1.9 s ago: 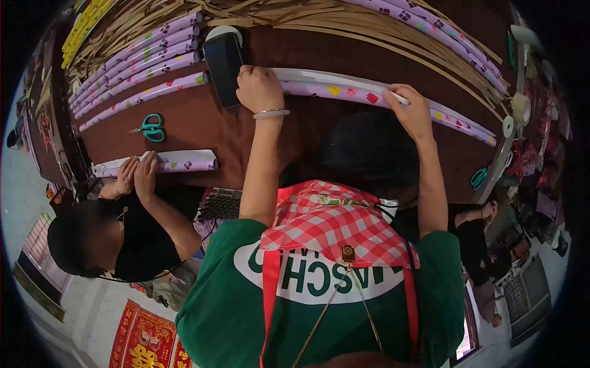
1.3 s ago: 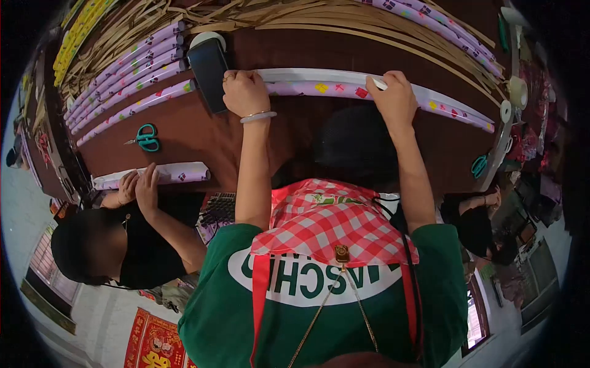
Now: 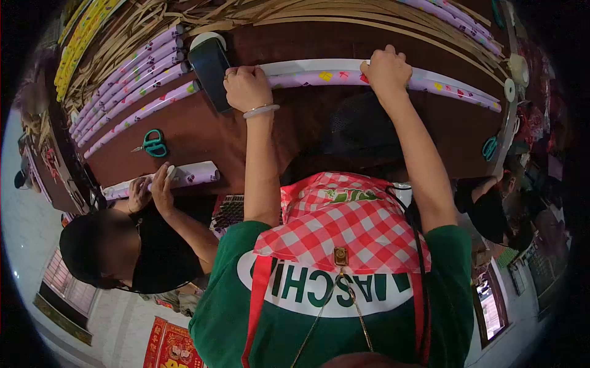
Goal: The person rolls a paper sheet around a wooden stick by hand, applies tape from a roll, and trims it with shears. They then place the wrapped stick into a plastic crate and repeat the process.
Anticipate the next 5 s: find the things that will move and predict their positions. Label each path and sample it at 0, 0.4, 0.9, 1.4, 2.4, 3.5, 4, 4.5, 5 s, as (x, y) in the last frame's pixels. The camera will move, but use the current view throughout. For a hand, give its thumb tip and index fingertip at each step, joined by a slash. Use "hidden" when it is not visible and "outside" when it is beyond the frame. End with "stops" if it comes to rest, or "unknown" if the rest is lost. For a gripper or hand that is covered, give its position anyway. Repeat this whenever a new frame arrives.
purple patterned paper roll: (360, 75) (359, 74) (362, 74) (357, 73) (365, 73) (399, 78) (435, 84) stops
white tape roll: (367, 63) (364, 62) hidden hidden hidden (440, 82) (462, 88) (462, 88) (467, 89)
left hand: (255, 68)/(249, 69) (252, 68)/(245, 69) (253, 66)/(241, 71) (255, 69)/(218, 68) (346, 59)/(339, 49) (343, 64)/(342, 44) (337, 63)/(339, 42) (338, 64)/(340, 46) (342, 63)/(343, 46)
right hand: (368, 64)/(379, 62) (367, 62)/(377, 59) (369, 61)/(375, 58) (367, 61)/(373, 57) (366, 65)/(376, 61) (433, 84)/(440, 82) (456, 88)/(458, 95) (455, 89)/(460, 91) (462, 90)/(467, 91)

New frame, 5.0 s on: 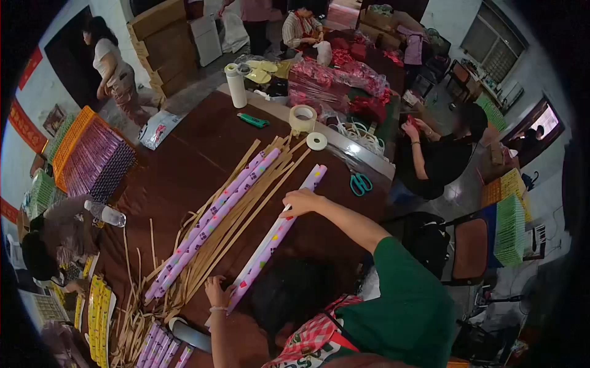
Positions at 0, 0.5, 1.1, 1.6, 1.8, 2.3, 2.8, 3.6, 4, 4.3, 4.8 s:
purple patterned paper roll: (274, 237) (273, 237) (276, 236) (272, 236) (274, 235) (270, 243) (259, 257) stops
left hand: (233, 286)/(223, 280) (233, 287)/(223, 280) (231, 287)/(222, 279) (231, 287)/(221, 279) (230, 286)/(221, 279) (234, 285)/(223, 277) (233, 287)/(225, 276) (237, 288)/(246, 264) (237, 287)/(249, 267) stops

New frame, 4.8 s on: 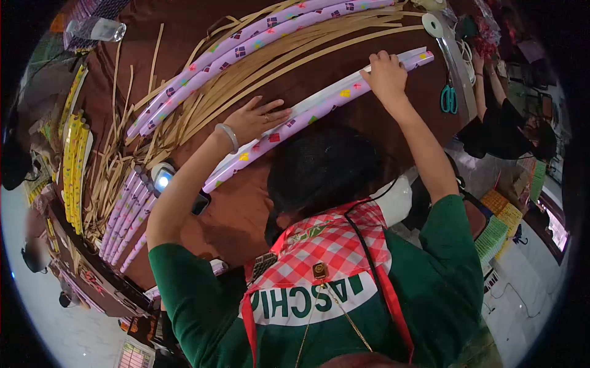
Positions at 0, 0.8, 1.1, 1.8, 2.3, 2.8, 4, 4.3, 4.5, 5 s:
purple patterned paper roll: (309, 111) (330, 99) (346, 92) (354, 85) (349, 90) (348, 90) (356, 87) (355, 87) (357, 85) (369, 79)
white tape roll: (368, 69) (363, 72) (363, 72) (426, 48) hidden hidden (419, 50) (420, 49) (429, 48) (439, 46)
left hand: (258, 136)/(289, 117) (316, 99)/(328, 92) (334, 89)/(343, 81) (332, 89)/(343, 82) (342, 83)/(344, 80) (341, 85)/(348, 80) (354, 72)/(380, 66) (352, 76)/(378, 66) (358, 72)/(378, 66) (373, 64)/(387, 64)
right hand: (366, 72)/(376, 63) (366, 71)/(370, 61) (367, 70)/(373, 63) (421, 51)/(425, 49) (424, 49)/(429, 42) (425, 49)/(430, 44) (418, 54)/(423, 46) (419, 54)/(425, 48) (425, 54)/(432, 49) (435, 49)/(441, 42)

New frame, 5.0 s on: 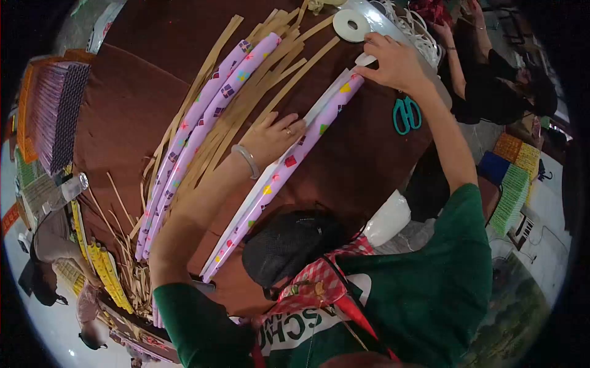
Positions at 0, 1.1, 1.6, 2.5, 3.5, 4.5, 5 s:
white tape roll: (365, 60) (362, 58) (362, 58) (365, 55) (366, 51) stops
teal-handled shears: (406, 110) (406, 110) (406, 110) (406, 110) (404, 109) (398, 80) (390, 75)
left hand: (285, 142)/(302, 129) (299, 124)/(316, 112) (317, 108)/(329, 92) (330, 91)/(343, 80) (363, 67)/(355, 54) stops
right hand: (360, 69)/(368, 51) (358, 67)/(365, 51) (358, 67)/(364, 51) (362, 66)/(367, 48) (407, 123)/(419, 108) (397, 87)/(404, 78) (390, 85)/(398, 71)

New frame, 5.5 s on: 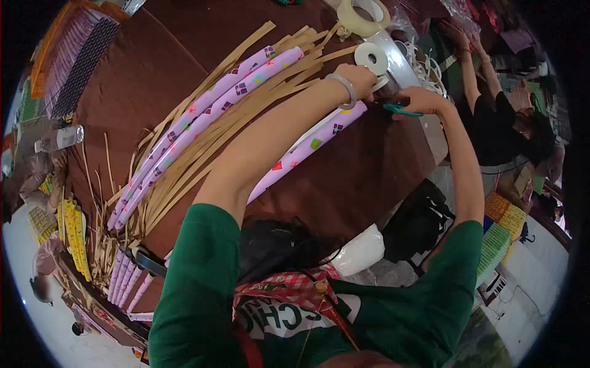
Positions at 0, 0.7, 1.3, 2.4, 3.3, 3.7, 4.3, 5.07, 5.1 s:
purple patterned paper roll: (276, 167) (276, 167) (276, 167) (276, 167) (243, 192) (240, 200) (238, 200) (230, 211) (230, 211)
white tape roll: (380, 83) (380, 82) (377, 64) (357, 69) stops
teal-handled shears: (394, 109) (393, 104) (392, 109) (402, 128) stops
left hand: (367, 101)/(366, 88) (369, 100)/(367, 88) (373, 76)/(367, 69) (343, 98)/(343, 91) (205, 248)/(196, 240) (204, 249)/(199, 245) (203, 253)/(197, 244) stops
right hand: (394, 119)/(398, 106) (398, 112)/(400, 98) (399, 119)/(400, 104) (402, 138)/(413, 124) (305, 171)/(299, 160) (323, 166)/(318, 154) (312, 167)/(301, 159) (218, 213)/(221, 208) (219, 212)/(221, 207)

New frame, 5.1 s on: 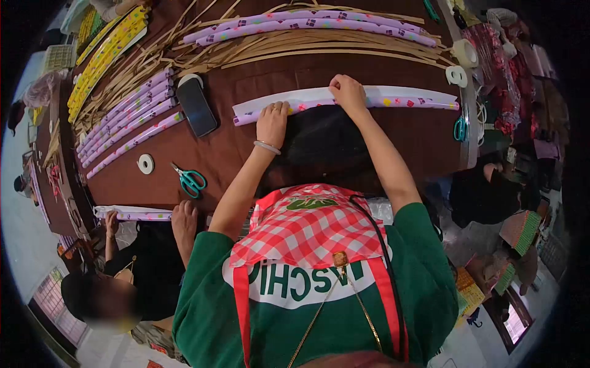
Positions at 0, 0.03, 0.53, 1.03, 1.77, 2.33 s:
purple patterned paper roll: (330, 98) (330, 98) (335, 97) (358, 101) (359, 100) (364, 92)
right hand: (329, 87)/(334, 86) (329, 87)/(334, 85) (340, 86)/(342, 84) (430, 91)/(432, 91) (420, 107)/(421, 96) (402, 112)/(408, 97)

